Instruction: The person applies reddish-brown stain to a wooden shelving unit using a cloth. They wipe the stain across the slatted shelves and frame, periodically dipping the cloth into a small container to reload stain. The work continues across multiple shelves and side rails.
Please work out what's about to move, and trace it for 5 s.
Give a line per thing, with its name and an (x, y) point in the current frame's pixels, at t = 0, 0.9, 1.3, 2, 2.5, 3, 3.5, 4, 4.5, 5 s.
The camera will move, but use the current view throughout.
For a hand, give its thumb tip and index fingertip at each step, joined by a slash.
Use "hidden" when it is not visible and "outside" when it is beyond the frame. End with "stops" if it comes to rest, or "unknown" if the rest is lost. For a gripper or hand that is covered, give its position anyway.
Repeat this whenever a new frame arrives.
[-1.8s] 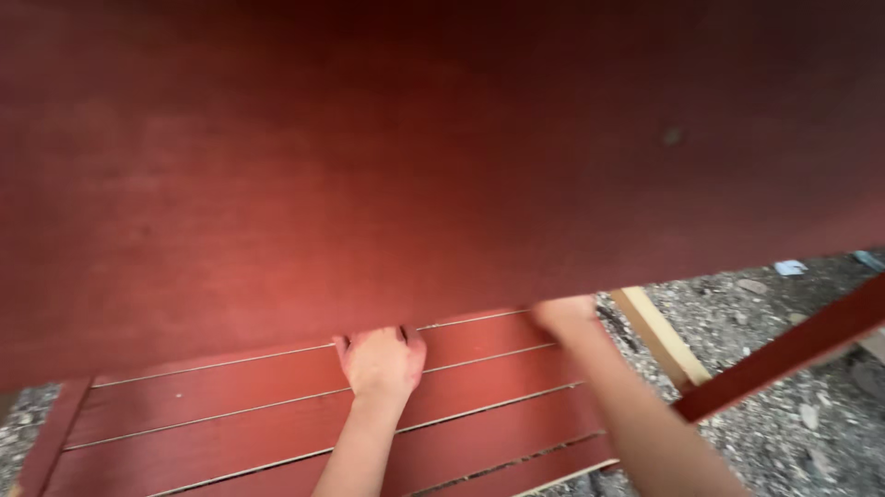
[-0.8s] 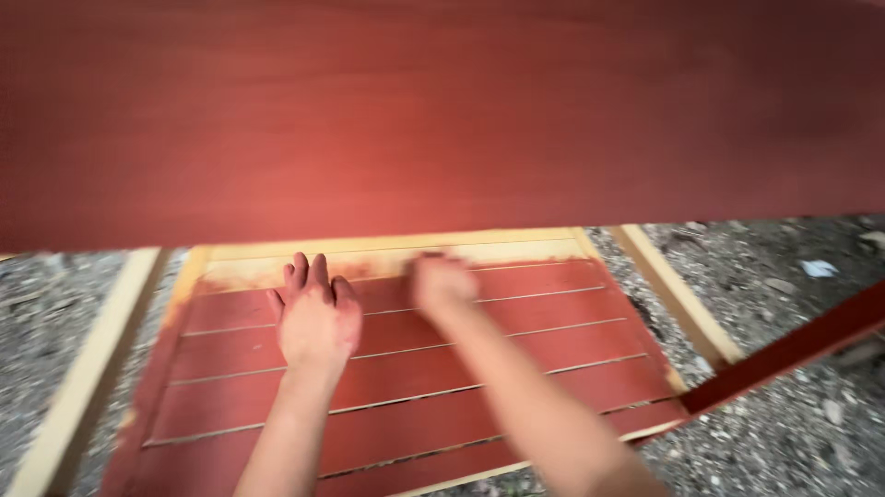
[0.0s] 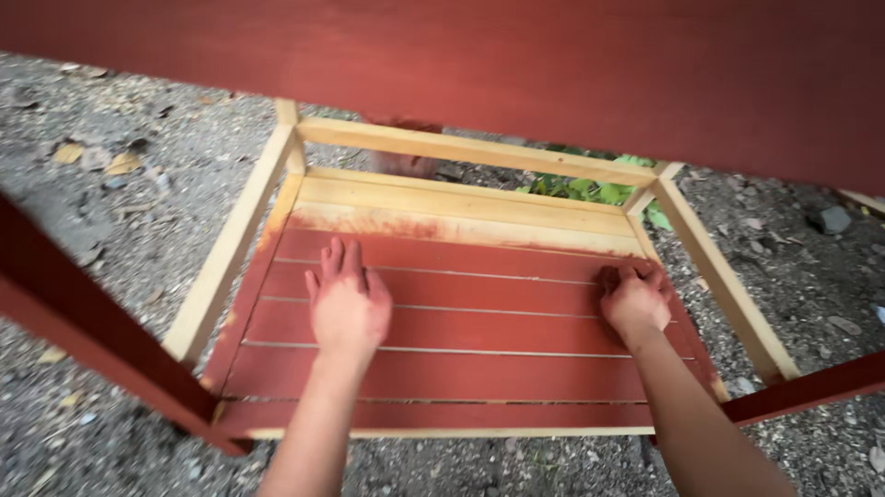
red-stained cloth: (618, 283) (548, 361) (449, 369) hidden hidden hidden hidden hidden hidden outside
left hand: (366, 271)/(350, 243) (442, 319)/(414, 273) (386, 382)/(331, 315) unknown
right hand: (600, 281)/(619, 264) (533, 368)/(529, 334) (437, 348)/(442, 304) unknown

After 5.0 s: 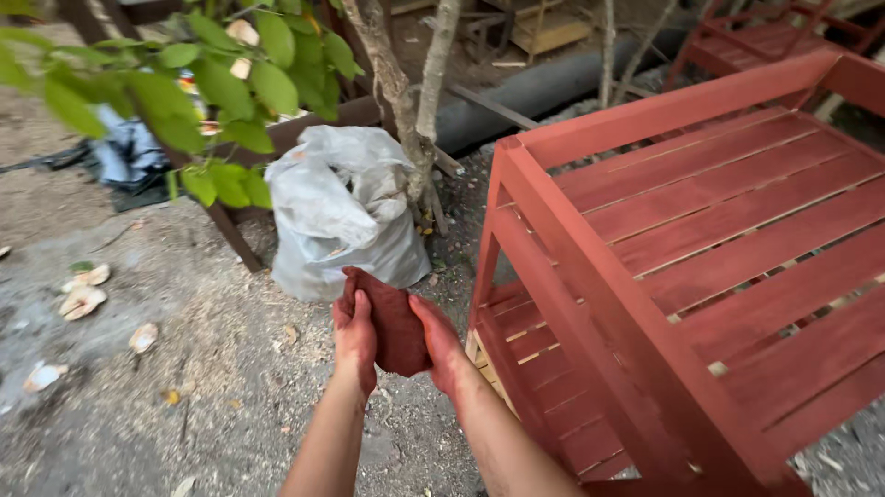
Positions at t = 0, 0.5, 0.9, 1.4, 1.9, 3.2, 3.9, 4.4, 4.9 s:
red-stained cloth: (391, 326) (481, 308) (529, 366) (602, 421) (633, 394) (854, 296) outside outside outside
partly stained three-tier wooden shelving unit: (671, 318) (671, 318) (671, 318) (671, 318) (653, 310) (760, 261) (819, 256) (834, 255) (841, 256)
left hand: (360, 293)/(360, 291) (475, 264)/(480, 277) (551, 313)/(545, 305) (620, 355)/(615, 324) (639, 332)/(656, 320) (876, 187)/outside outside outside outside
right hand: (416, 300)/(403, 300) (511, 293)/(502, 289) (575, 354)/(571, 349) (685, 415)/(680, 417) (727, 400)/(729, 413) outside outside outside outside

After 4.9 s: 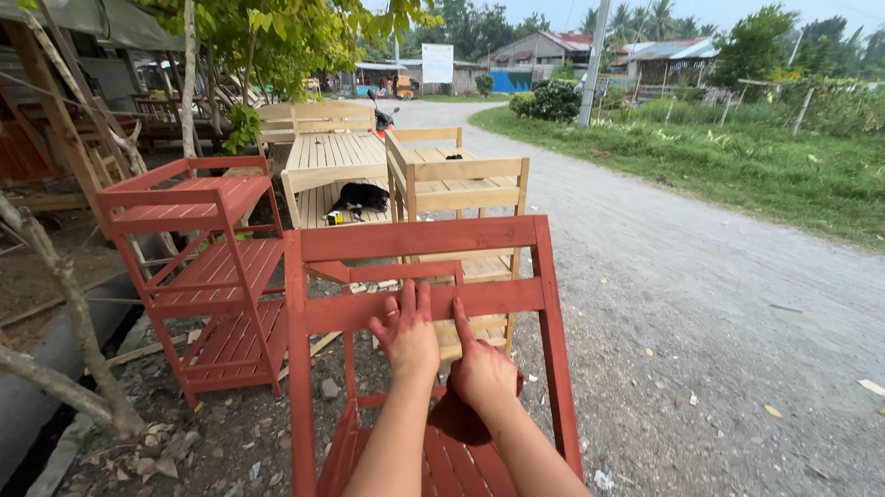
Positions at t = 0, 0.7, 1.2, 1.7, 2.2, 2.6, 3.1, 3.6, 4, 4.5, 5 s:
red-stained cloth: (462, 411) (455, 421) (471, 487) outside outside outside outside outside outside outside outside
partly stained three-tier wooden shelving unit: (431, 421) (428, 428) outside stops
left hand: (422, 318)/(420, 285) (410, 364)/(416, 307) (439, 440)/(440, 432) outside outside outside outside outside outside outside outside
right hand: (465, 365)/(462, 299) (464, 374)/(469, 306) (483, 428)/(484, 413) outside outside outside outside outside outside outside outside

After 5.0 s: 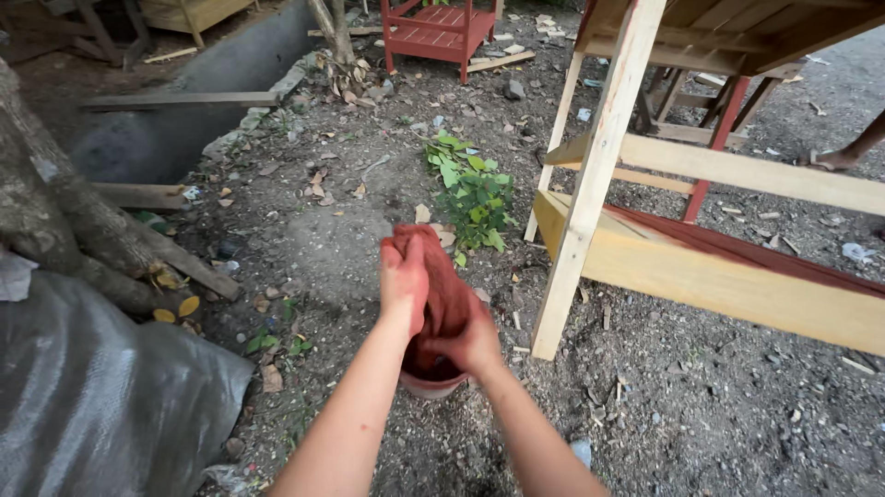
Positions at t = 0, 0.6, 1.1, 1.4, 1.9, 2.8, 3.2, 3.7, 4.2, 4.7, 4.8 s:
red-stained cloth: (437, 293) (458, 307) (457, 319) (454, 328) (454, 330) (462, 332) (456, 325) (455, 326) (448, 335) (461, 321) (461, 324)
left hand: (415, 239)/(410, 240) (420, 292)/(441, 299) (424, 291)/(434, 306) (431, 295)/(414, 295) (429, 292)/(437, 297) (445, 300)/(455, 305) (448, 293)/(438, 299) (433, 295)/(450, 306) (456, 306)/(475, 308) (440, 289)/(450, 290) (447, 292)/(447, 288)
right hand: (429, 336)/(453, 287) (473, 316)/(485, 287) (469, 339)/(475, 312) (482, 316)/(474, 311) (465, 299)/(476, 296) (481, 309)/(479, 289) (464, 294)/(468, 302) (462, 310)/(477, 312) (445, 321)/(459, 322) (481, 295)/(492, 291) (472, 290)/(487, 287)

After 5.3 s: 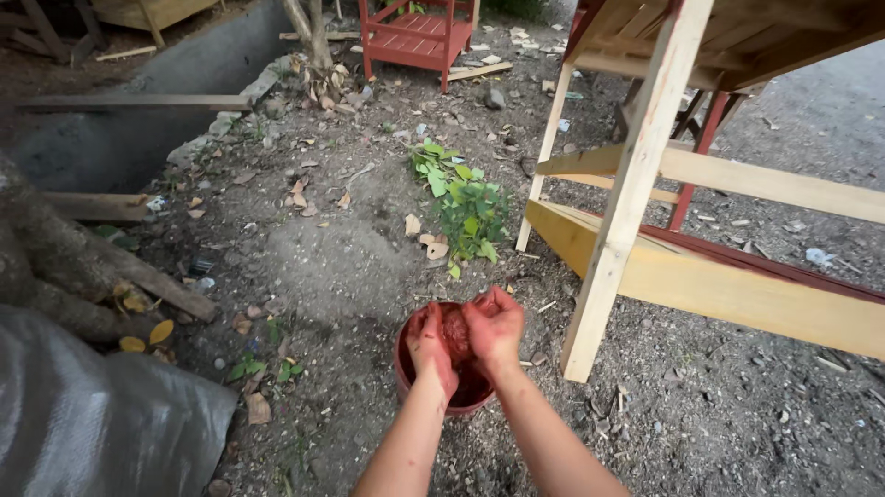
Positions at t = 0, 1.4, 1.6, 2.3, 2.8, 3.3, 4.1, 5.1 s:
left hand: (431, 307)/(440, 306) (445, 316)/(469, 314) (450, 304)/(450, 307) (463, 306)/(442, 303) (431, 289)/(433, 290) (432, 287)/(460, 291) (459, 284)/(479, 288) (429, 298)/(455, 314)
right hand: (467, 307)/(479, 312) (462, 326)/(471, 324) (481, 305)/(491, 313) (480, 299)/(464, 309) (468, 284)/(477, 285) (462, 306)/(476, 308) (449, 358)/(446, 350) (455, 293)/(454, 285)

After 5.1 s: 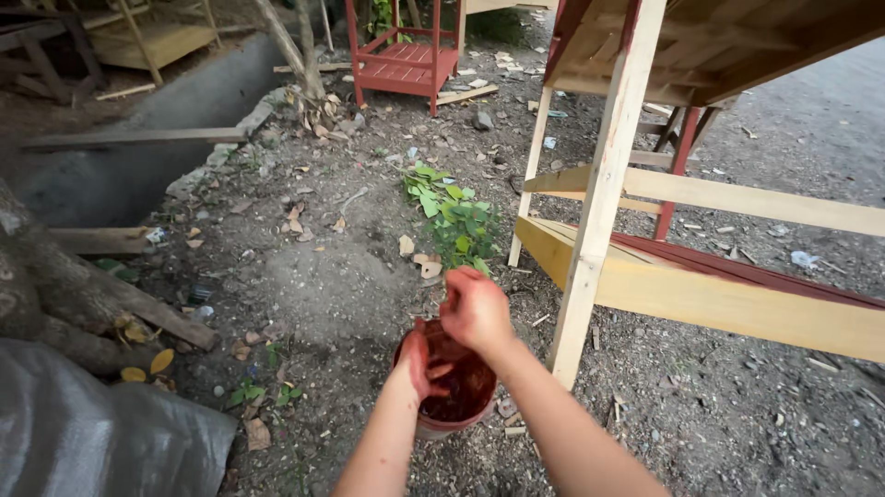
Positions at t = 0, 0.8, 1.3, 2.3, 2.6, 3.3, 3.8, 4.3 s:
red-stained cloth: (445, 338) (419, 322) (464, 266) (709, 31) (843, 8) outside outside outside
left hand: (425, 316)/(451, 331) (428, 326)/(414, 293) (449, 233)/(441, 200) outside outside outside outside outside/(832, 54)
right hand: (449, 310)/(448, 301) (423, 321)/(419, 301) (477, 242)/(471, 228) outside outside outside outside outside

